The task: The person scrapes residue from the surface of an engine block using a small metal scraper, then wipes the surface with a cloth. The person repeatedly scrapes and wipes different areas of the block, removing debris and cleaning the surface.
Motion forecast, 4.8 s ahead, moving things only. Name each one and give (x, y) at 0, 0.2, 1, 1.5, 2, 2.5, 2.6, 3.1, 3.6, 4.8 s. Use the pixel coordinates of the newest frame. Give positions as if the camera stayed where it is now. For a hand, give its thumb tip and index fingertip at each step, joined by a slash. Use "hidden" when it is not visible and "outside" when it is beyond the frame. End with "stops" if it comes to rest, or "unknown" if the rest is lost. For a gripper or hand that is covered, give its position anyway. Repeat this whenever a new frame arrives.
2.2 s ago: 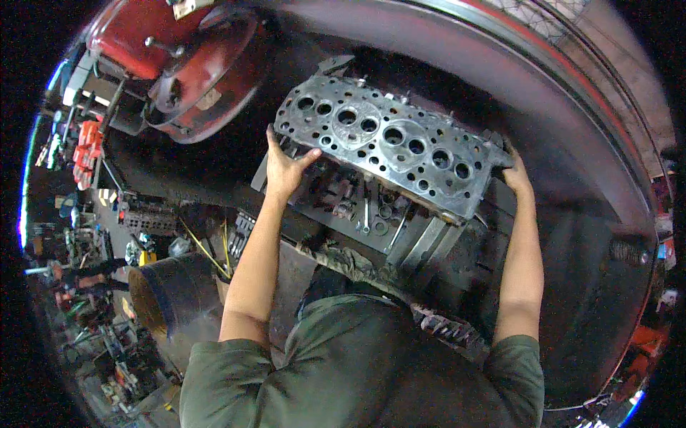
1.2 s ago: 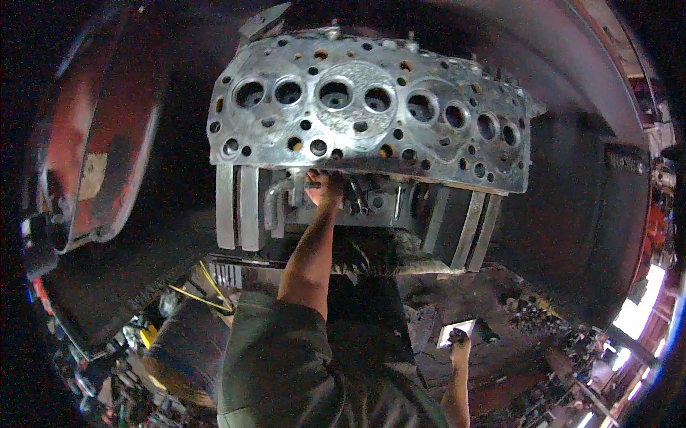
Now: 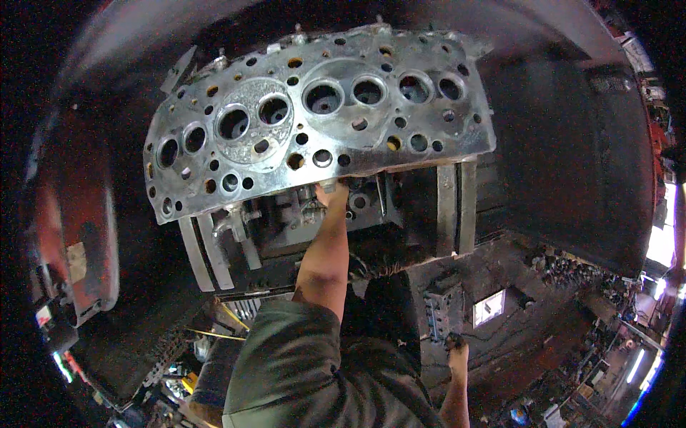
flat grey steel bar: hidden hidden (481, 217) (524, 127) (501, 79) (440, 36) (446, 45) hidden hidden hidden
small dark metal block: hidden hidden hidden hidden (483, 36) (427, 33) (427, 33) (393, 31) (408, 16) (403, 32)
left hand: (342, 179)/(327, 176) (339, 184)/(329, 182) (475, 216)/(453, 217) (531, 136)/(497, 145) (501, 44)/(477, 37) (435, 45)/(409, 35) (435, 46)/(407, 34) (393, 35)/(396, 27) (412, 25)/(410, 19) (401, 35)/(406, 33)
right hand: (449, 339)/(449, 339) (449, 331)/(448, 329) (509, 191)/(491, 169) (539, 130)/(520, 112) (518, 86)/(507, 77) (453, 45)/(450, 44) (446, 43)/(442, 43) (440, 43)/(433, 27) (444, 52)/(435, 26) (428, 50)/(431, 29)

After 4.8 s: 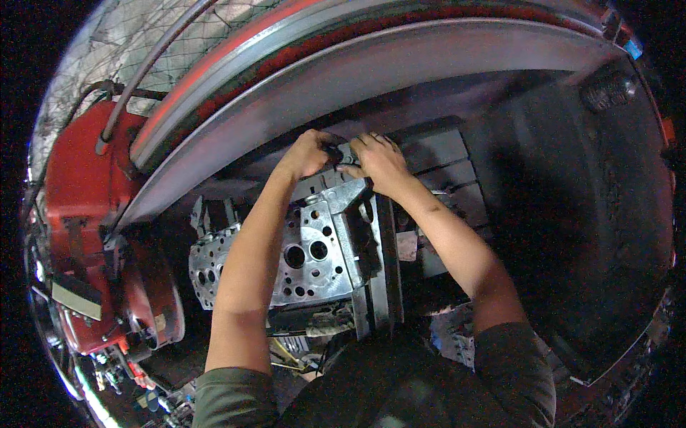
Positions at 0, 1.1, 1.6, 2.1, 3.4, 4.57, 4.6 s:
grey steel clamp plate with bolt: (346, 156) (351, 159) (357, 155) (369, 151) (364, 152) (362, 158) (362, 157)
left hand: (329, 159)/(338, 150) (332, 160)/(338, 148) (336, 154)/(327, 143) (344, 156)/(330, 153) (341, 155)/(329, 152) (352, 158)/(340, 160) (351, 158)/(340, 160)
right hand: (351, 170)/(352, 144) (345, 173)/(354, 153) (348, 180)/(355, 152) (366, 156)/(352, 138) (350, 170)/(350, 147) (366, 170)/(367, 148) (365, 169)/(367, 146)

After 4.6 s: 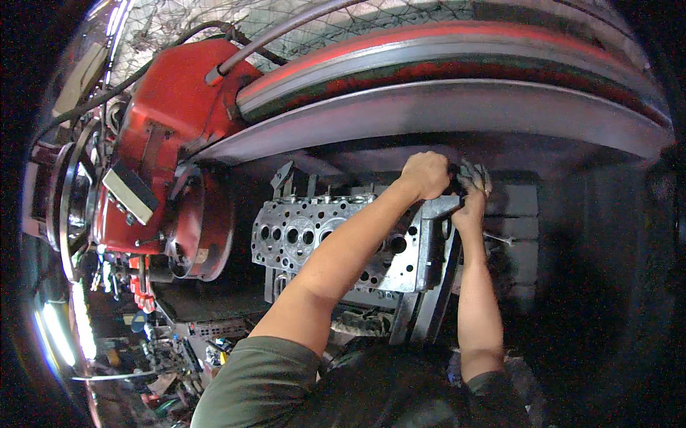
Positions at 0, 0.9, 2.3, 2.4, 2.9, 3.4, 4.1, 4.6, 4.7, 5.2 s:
grey steel clamp plate with bolt: (459, 178) (461, 175) (435, 174) (438, 175) (441, 172) (440, 171) (445, 168) (439, 170) (440, 170) (448, 166)
small dark metal block: hidden hidden (288, 252) (274, 254) (261, 240) (260, 239) (259, 236) (253, 242) (253, 242) hidden
left hand: (446, 176)/(435, 174) (445, 175)/(438, 173) (295, 245)/(288, 245) (280, 246)/(273, 247) (265, 232)/(256, 236) (266, 233)/(257, 234) (266, 230)/(251, 231) (258, 234)/(257, 237) stops
right hand: (453, 190)/(461, 171) (455, 182)/(461, 169) (452, 177)/(455, 166) (451, 175)/(457, 165) (451, 173)/(465, 165) (451, 172)/(464, 167) (445, 170)/(465, 164) (449, 171)/(462, 163) (449, 170)/(463, 165) (462, 175)/(480, 164)

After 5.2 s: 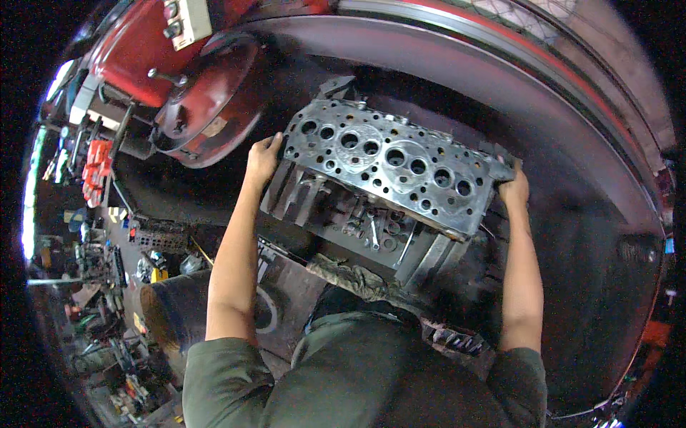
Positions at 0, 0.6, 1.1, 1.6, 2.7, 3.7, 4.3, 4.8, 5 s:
small dark metal spacer: hidden hidden hidden hidden hidden hidden (365, 244) (383, 222) (394, 226)
left hand: (280, 134)/(276, 138) (295, 180)/(282, 159) (308, 197)/(299, 168) (309, 203)/(299, 168) (297, 201)/(295, 169) (293, 200)/(294, 169) (295, 207)/(296, 171) (287, 160)/(284, 149) (316, 116)/(310, 107)
right hand: (501, 163)/(513, 163) (507, 292)/(513, 295) (342, 244)/(351, 245) (317, 180)/(323, 179) (372, 246)/(385, 245) (355, 240)/(371, 233) (355, 243)/(370, 238) (379, 210)/(387, 208) (389, 213)/(398, 211)

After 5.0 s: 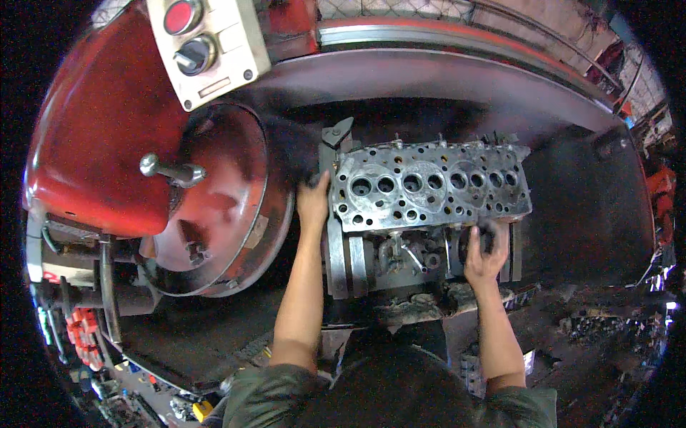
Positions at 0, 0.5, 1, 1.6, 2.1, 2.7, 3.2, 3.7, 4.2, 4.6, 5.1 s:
pointed steel strap clamp with bolt: (338, 132) (337, 128) (339, 131) (339, 130) (342, 126) (342, 129) (339, 127) (327, 137) (326, 140) (328, 141) (331, 136)
small dark metal spacer: (487, 239) (502, 333) (493, 337) (494, 346) (487, 344) (489, 343) (523, 315) hidden hidden hidden hidden
left hand: (328, 174)/(311, 168) (337, 140)/(325, 124) (333, 143)/(323, 126) (340, 139)/(327, 124) (337, 130)/(327, 121) (335, 131)/(324, 125) (338, 137)/(322, 128) (338, 152)/(322, 140) (341, 150)/(326, 139) stops
right hand: (476, 231)/(483, 225) (499, 335)/(510, 324) (493, 338)/(499, 329) (494, 346)/(496, 338) (485, 346)/(489, 343) (486, 346)/(489, 344) (517, 311)/(523, 307) (336, 129)/(345, 123) (337, 137)/(327, 127) (335, 140)/(326, 125) (344, 146)/(334, 130)

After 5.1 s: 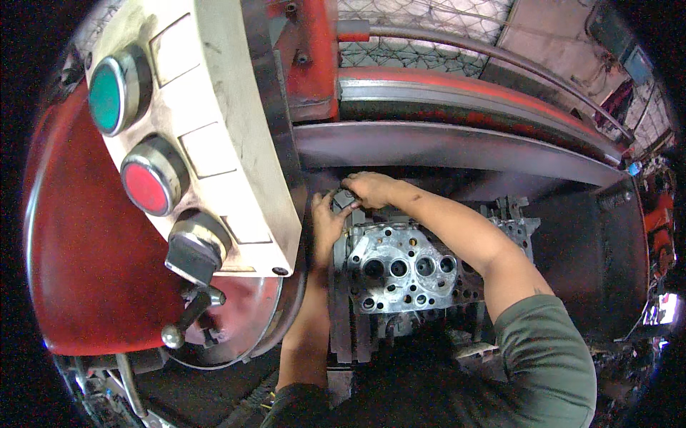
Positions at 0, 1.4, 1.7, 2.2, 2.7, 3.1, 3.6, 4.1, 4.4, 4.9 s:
pointed steel strap clamp with bolt: (343, 199) (444, 347) (433, 335) hidden hidden hidden hidden hidden hidden hidden
small dark metal spacer: hidden (309, 296) (337, 356) (403, 332) hidden hidden hidden hidden hidden hidden
short steel step block: hidden hidden hidden hidden hidden hidden (416, 309) (419, 338) (419, 377) (412, 379)
left hand: (353, 207)/(334, 191) (310, 295)/(303, 288) (351, 355)/(343, 347) (406, 337)/(406, 328) (397, 307)/(392, 296) (406, 346)/(398, 338) (427, 368)/(421, 364) (392, 382)/(385, 373) (415, 380)/(412, 367) (409, 388)/(402, 377)
right hand: (354, 206)/(345, 187) (442, 365)/(442, 331) (425, 340)/(427, 330) (410, 304)/(413, 300) (444, 357)/(446, 346) (457, 356)/(458, 342) (417, 318)/(424, 309) (420, 338)/(419, 333) (428, 381)/(423, 373) (418, 381)/(419, 373)

